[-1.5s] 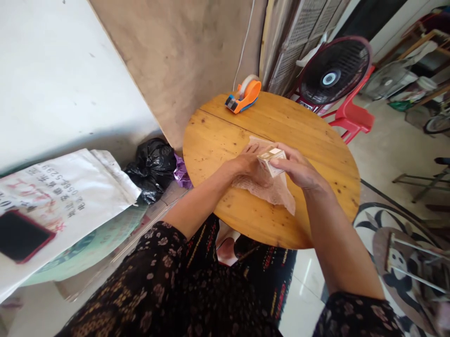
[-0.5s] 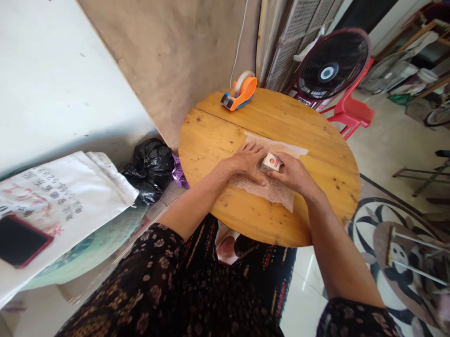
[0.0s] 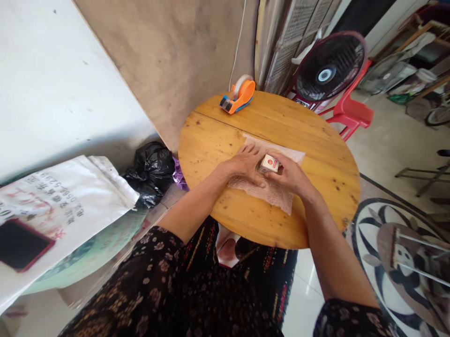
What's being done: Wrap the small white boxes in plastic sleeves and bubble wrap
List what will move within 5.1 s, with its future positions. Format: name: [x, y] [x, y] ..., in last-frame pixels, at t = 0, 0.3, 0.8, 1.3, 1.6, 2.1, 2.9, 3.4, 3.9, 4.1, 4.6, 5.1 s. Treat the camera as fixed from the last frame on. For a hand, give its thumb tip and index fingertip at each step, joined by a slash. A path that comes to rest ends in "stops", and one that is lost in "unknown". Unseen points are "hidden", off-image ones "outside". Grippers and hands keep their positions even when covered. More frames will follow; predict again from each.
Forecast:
translucent bubble wrap sheet: [267, 173] [268, 171] [271, 170] [269, 172] [268, 173] [272, 172] [279, 163] [281, 165] [277, 164] [277, 163] [277, 159] [275, 157]
left hand: [263, 189]/[266, 150] [265, 184]/[271, 158] [270, 172]/[279, 153] [269, 169]/[275, 159] [270, 171]/[274, 159] [267, 194]/[272, 166] [272, 160]/[268, 161] [272, 160]/[266, 161] [271, 159]/[264, 159] [271, 159]/[265, 158] [271, 158]/[265, 159] [267, 155]/[261, 156]
right hand: [265, 174]/[264, 153] [267, 175]/[269, 152] [284, 158]/[282, 142] [286, 155]/[286, 141] [285, 155]/[285, 142] [287, 156]/[285, 142] [299, 152]/[283, 147] [284, 164]/[281, 163] [284, 159]/[283, 165] [283, 159]/[285, 160] [274, 166]/[272, 165] [272, 167]/[270, 162]

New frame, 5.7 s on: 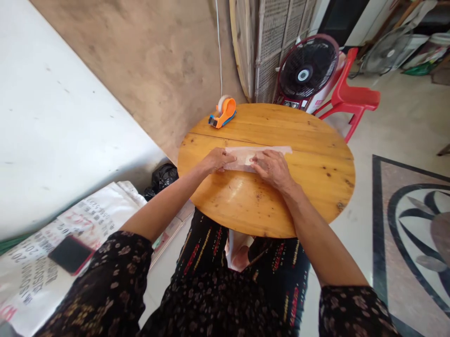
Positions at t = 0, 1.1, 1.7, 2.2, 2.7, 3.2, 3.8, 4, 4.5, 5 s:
translucent bubble wrap sheet: [252, 157] [253, 157] [251, 157] [252, 156] [252, 155] [255, 156] [259, 155] [259, 154] [258, 155] [263, 161]
left hand: [236, 160]/[230, 162] [243, 158]/[236, 159] [241, 160]/[238, 160] [246, 160]/[243, 158] [243, 155]/[240, 156] [253, 154]/[248, 158] [250, 163]/[249, 166] [250, 163]/[252, 165] stops
right hand: [252, 165]/[253, 161] [252, 164]/[252, 161] [251, 164]/[250, 161] [251, 164]/[249, 162] [251, 164]/[249, 162] [252, 165]/[249, 161] [254, 165]/[254, 155] [254, 165]/[253, 154] [256, 167]/[255, 154] [277, 165]/[281, 165]

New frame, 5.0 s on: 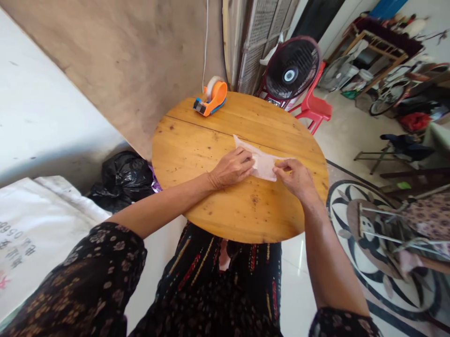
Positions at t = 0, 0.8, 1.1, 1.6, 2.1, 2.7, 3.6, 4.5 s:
translucent bubble wrap sheet: [261, 163] [260, 163] [260, 163] [260, 160] [258, 157] [251, 146] stops
right hand: [275, 168]/[277, 167] [271, 162]/[273, 162] [273, 159]/[274, 161] [266, 163]/[267, 166] [265, 156]/[265, 157] [254, 150]/[256, 152] [253, 163]/[252, 149] [251, 167]/[249, 143]

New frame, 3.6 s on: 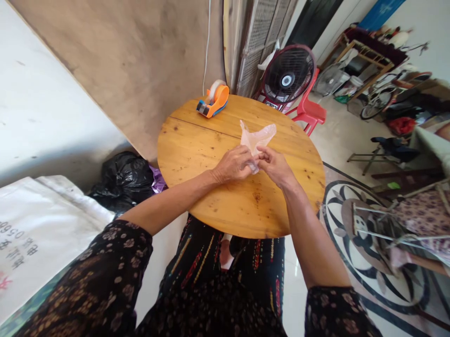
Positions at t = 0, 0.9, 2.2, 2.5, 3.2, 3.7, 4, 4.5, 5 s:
left hand: [250, 165]/[251, 164] [248, 163]/[251, 165] [257, 129]/[258, 131] unknown

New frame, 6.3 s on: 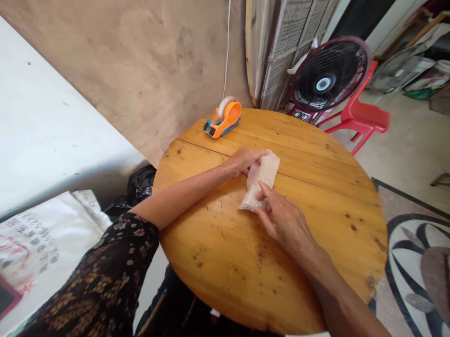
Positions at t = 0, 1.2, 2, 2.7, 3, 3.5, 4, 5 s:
left hand: [269, 152]/[262, 165] [282, 167]/[269, 171] [267, 170]/[280, 153] [274, 160]/[274, 159] [272, 162]/[270, 161] [266, 164]/[271, 163] [267, 163]/[265, 164] [276, 162]/[275, 162]

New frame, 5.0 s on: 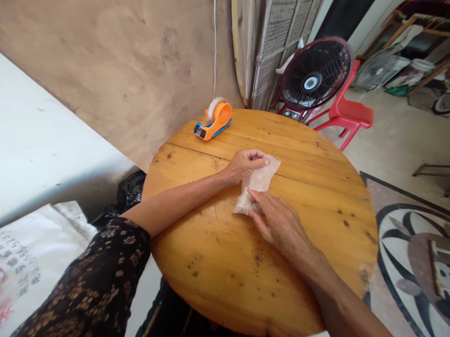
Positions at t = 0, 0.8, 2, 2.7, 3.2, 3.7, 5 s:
translucent bubble wrap sheet: [256, 183] [254, 183] [256, 182] [256, 189] [251, 194] [250, 205] [249, 206]
left hand: [268, 163]/[267, 162] [258, 163]/[256, 162] [263, 163]/[263, 159] [264, 179]/[264, 174] [259, 187]/[256, 181] [254, 205]/[254, 202] [240, 215]/[248, 213]
right hand: [254, 209]/[247, 194] [254, 209]/[247, 196] [253, 209]/[245, 202] [251, 210]/[243, 200] [252, 210]/[249, 205] [258, 219]/[252, 215] [261, 214]/[255, 207]

